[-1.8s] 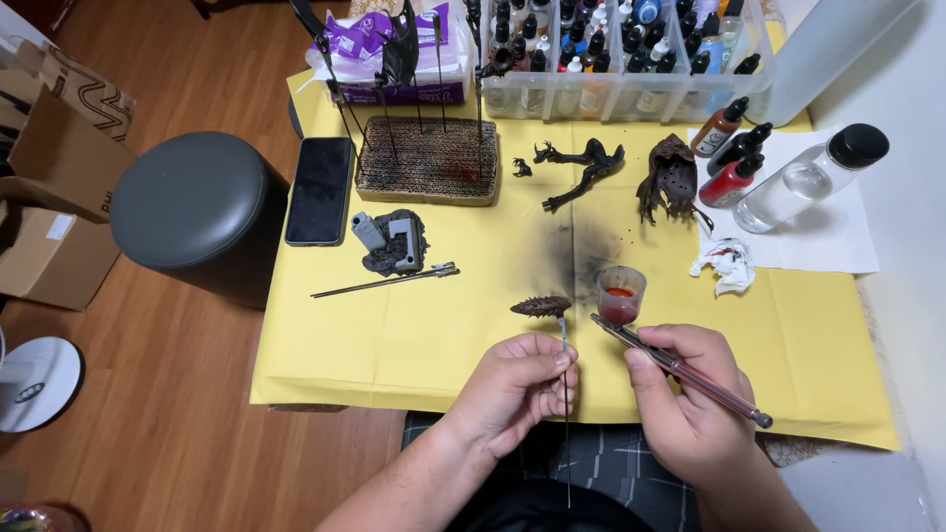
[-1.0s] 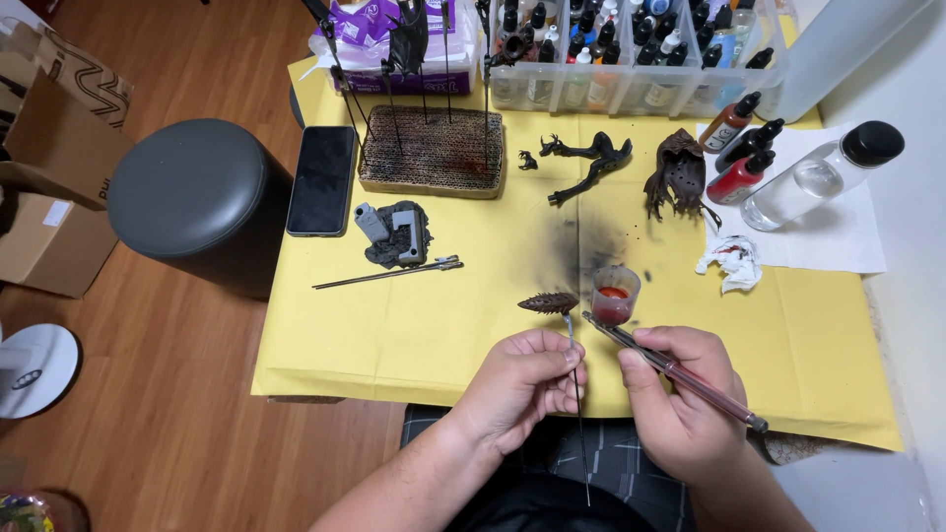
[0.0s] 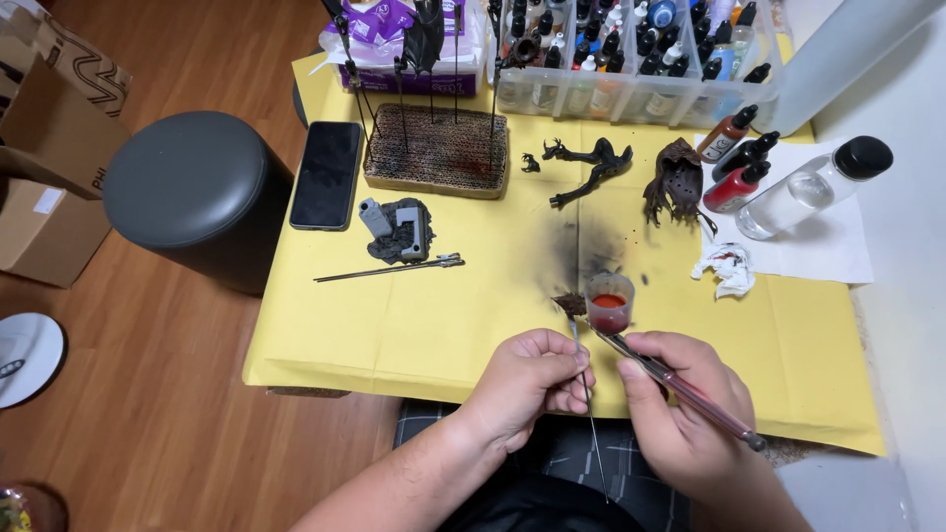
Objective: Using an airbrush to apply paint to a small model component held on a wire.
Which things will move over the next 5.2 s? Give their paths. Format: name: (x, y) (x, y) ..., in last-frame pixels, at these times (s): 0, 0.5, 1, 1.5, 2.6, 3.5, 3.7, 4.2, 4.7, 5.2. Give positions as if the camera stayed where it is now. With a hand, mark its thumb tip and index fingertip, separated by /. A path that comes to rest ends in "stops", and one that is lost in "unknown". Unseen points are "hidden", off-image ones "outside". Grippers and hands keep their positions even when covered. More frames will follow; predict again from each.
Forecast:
airbrush with red paint cup: (661, 374) (658, 367) (696, 366) (701, 372) (695, 361) (757, 369) (762, 333) (732, 315) (722, 321) (721, 322)
spiky brown model part on a wire clip: (571, 304) (571, 303) (571, 307) (575, 287) (579, 289) (586, 252) (596, 241) (594, 244) (602, 249) (605, 240)
left hand: (588, 356)/(580, 361) (590, 357)/(581, 360) (586, 363)/(583, 362) (571, 329)/(570, 331) (558, 326)/(553, 328) (558, 256)/(561, 258) (556, 224)/(566, 221) (556, 219)/(564, 216) (558, 220)/(567, 221) (550, 214)/(563, 218)
right hand: (630, 365)/(639, 340) (625, 358)/(642, 336) (667, 360)/(685, 328) (670, 363)/(679, 335) (665, 353)/(674, 323) (717, 357)/(736, 330) (723, 327)/(738, 296) (695, 309)/(710, 282) (685, 314)/(707, 292) (686, 312)/(707, 293)

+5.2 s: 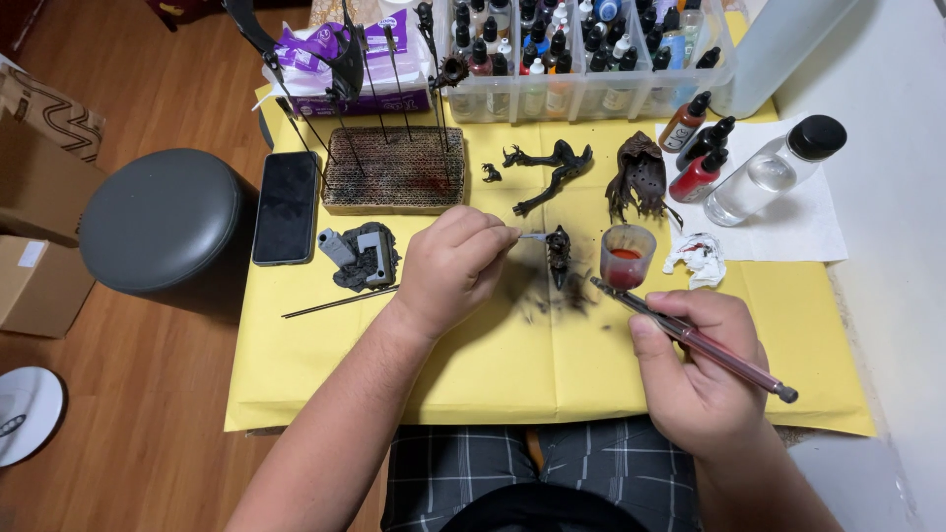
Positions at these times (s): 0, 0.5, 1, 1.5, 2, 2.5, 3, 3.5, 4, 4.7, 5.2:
airbrush with red paint cup: (678, 330) (655, 313) (672, 309) (652, 300) (642, 299) (635, 301) (633, 299) (641, 298) (634, 297) (642, 293) (654, 310)
left hand: (500, 233)/(512, 236) (504, 236)/(511, 239) (493, 246)/(508, 242) (501, 248)/(504, 252) (499, 247)/(500, 253) (500, 248)/(500, 255) (501, 250)/(500, 256) (500, 250)/(499, 257) (502, 251)/(501, 257) stops
right hand: (643, 321)/(662, 301) (626, 309)/(641, 287) (642, 303)/(654, 275) (630, 283)/(631, 262) (628, 286)/(632, 273) (619, 289)/(624, 276) (614, 286)/(622, 275) (623, 284)/(632, 273) (618, 282)/(623, 272) (623, 281)/(633, 264) (627, 304)/(638, 279)

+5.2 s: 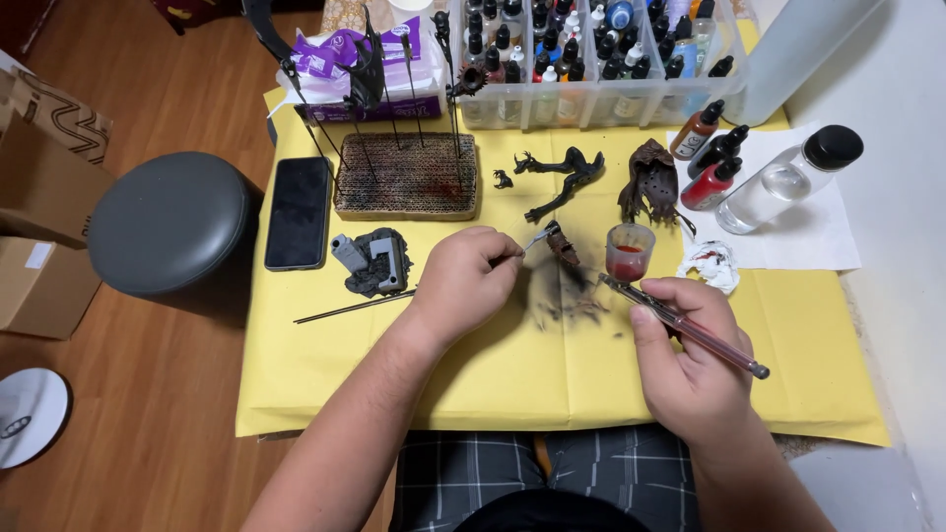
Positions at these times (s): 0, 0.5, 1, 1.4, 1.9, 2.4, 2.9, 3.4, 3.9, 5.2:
airbrush with red paint cup: (670, 316) (661, 313) (645, 293) (638, 294) (657, 301) (638, 305) (621, 303) (630, 305) (645, 313) (700, 349)
spiky brown model part on a wire clip: (562, 245) (561, 246) (563, 258) (565, 262) (561, 250) (559, 253) (558, 249) (557, 253) (558, 259) (587, 300)
left hand: (512, 259)/(519, 264) (518, 262)/(524, 271) (517, 272)/(523, 276) (518, 273)/(525, 278) (517, 273)/(521, 281) (518, 275)/(522, 281) (516, 275)/(521, 280) (520, 281)/(521, 281) (520, 285)/(524, 283) (558, 340)/(570, 341)
right hand: (642, 310)/(653, 285) (635, 307)/(649, 275) (631, 282)/(632, 265) (623, 283)/(628, 271) (636, 291)/(642, 265) (619, 290)/(626, 277) (607, 289)/(613, 278) (614, 291)/(621, 279) (625, 297)/(632, 281) (665, 344)/(672, 311)

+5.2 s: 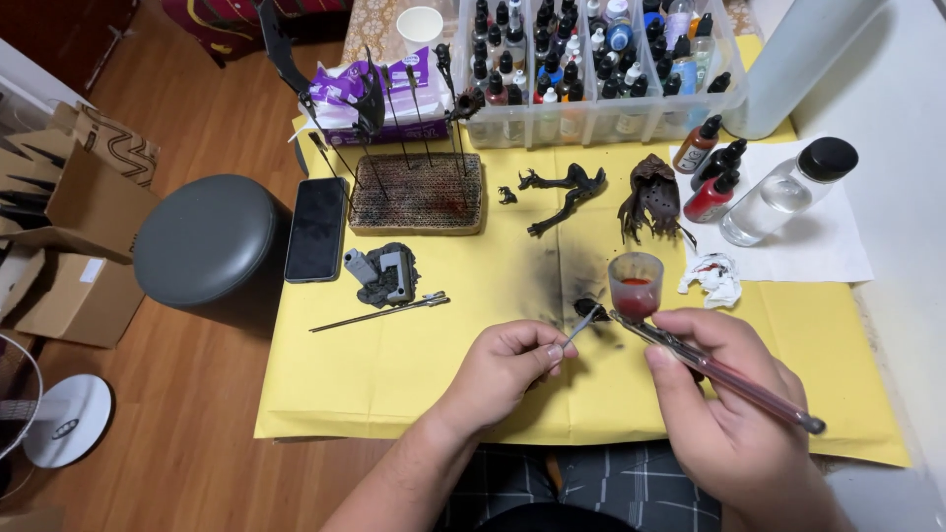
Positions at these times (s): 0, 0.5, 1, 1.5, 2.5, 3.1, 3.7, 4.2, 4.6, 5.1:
airbrush with red paint cup: (692, 358) (654, 336) (647, 340) (641, 339) (659, 338) (654, 335) (660, 342) (649, 345) (676, 351) (695, 377)
spiky brown model part on a wire clip: (590, 310) (593, 320) (586, 319) (578, 317) (579, 321) (582, 325) (589, 328) (594, 340) (590, 335) (579, 331)
left hand: (561, 350)/(573, 351) (565, 354)/(576, 358) (565, 352)/(572, 357) (572, 351)/(569, 360) (567, 353)/(566, 362) (568, 358)/(570, 366) (571, 361)/(575, 366) (562, 368)/(572, 373) (559, 368)/(569, 371) (560, 376)/(567, 376)
right hand: (657, 352)/(664, 320) (630, 337)/(630, 314) (622, 344)/(627, 321) (615, 341)/(620, 313) (633, 336)/(636, 307) (629, 336)/(634, 317) (634, 341)/(643, 317) (625, 350)/(624, 326) (645, 349)/(648, 317) (666, 372)/(671, 340)

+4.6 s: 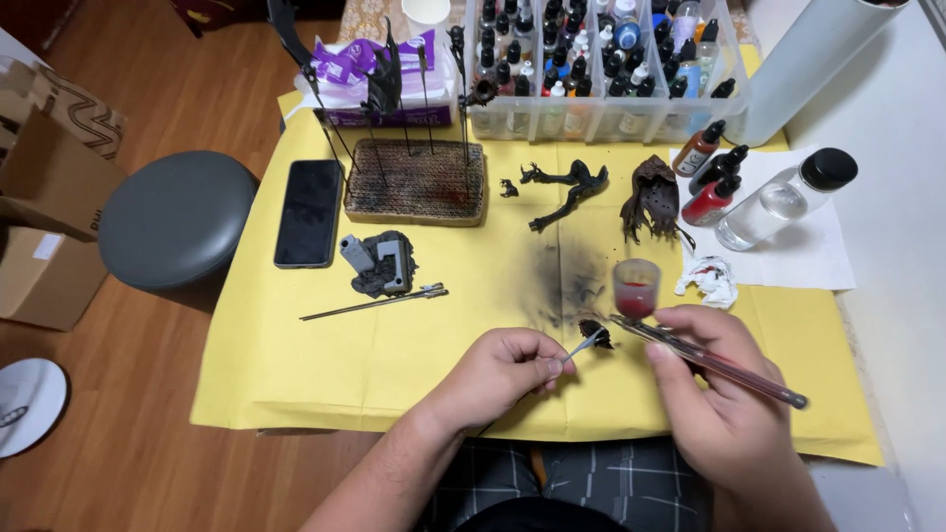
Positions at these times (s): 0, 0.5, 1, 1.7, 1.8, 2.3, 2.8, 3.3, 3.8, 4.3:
airbrush with red paint cup: (689, 350) (704, 376) (695, 384) (740, 366) (744, 365) (737, 366) (738, 364) (733, 364) stops
spiky brown model part on a wire clip: (594, 332) (583, 328) (580, 325) (518, 265) (514, 262) (524, 267) (464, 155) (433, 113) (434, 86) (435, 78)
left hand: (562, 364)/(571, 367) (563, 372)/(570, 373) (564, 373)/(569, 374) (485, 305)/(499, 305) (483, 304)/(495, 302) (490, 304)/(502, 305) (450, 215)/(460, 200) (446, 159)/(452, 155) (449, 119)/(459, 116) (447, 97)/(449, 103)
right hand: (657, 347)/(661, 316) (675, 371)/(680, 339) (664, 378)/(670, 349) (721, 359)/(733, 343) (723, 358)/(736, 344) (715, 362)/(728, 342) (714, 358)/(728, 340) (710, 362)/(724, 339) (709, 362)/(719, 343) (706, 363)/(717, 343)

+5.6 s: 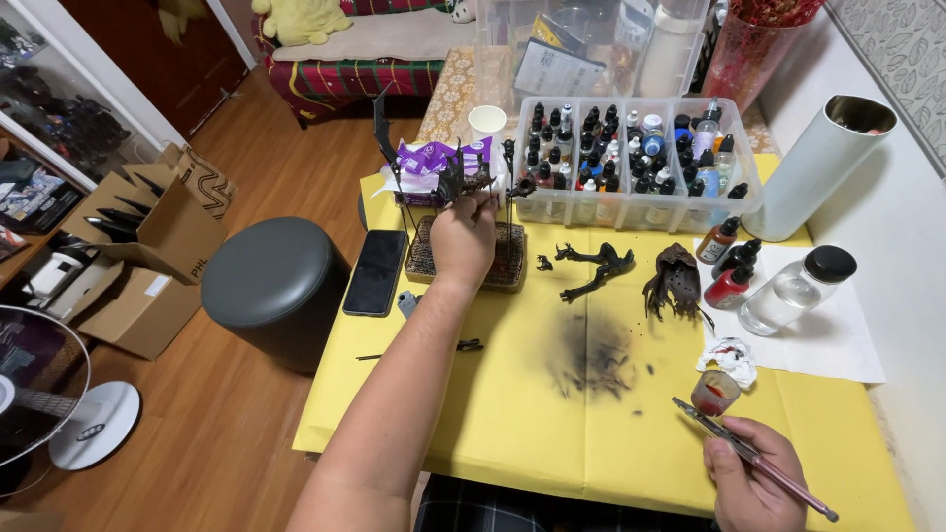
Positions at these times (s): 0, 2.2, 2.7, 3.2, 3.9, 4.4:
airbrush with red paint cup: (741, 446) hidden (734, 440) (736, 448) (708, 430) (687, 435)

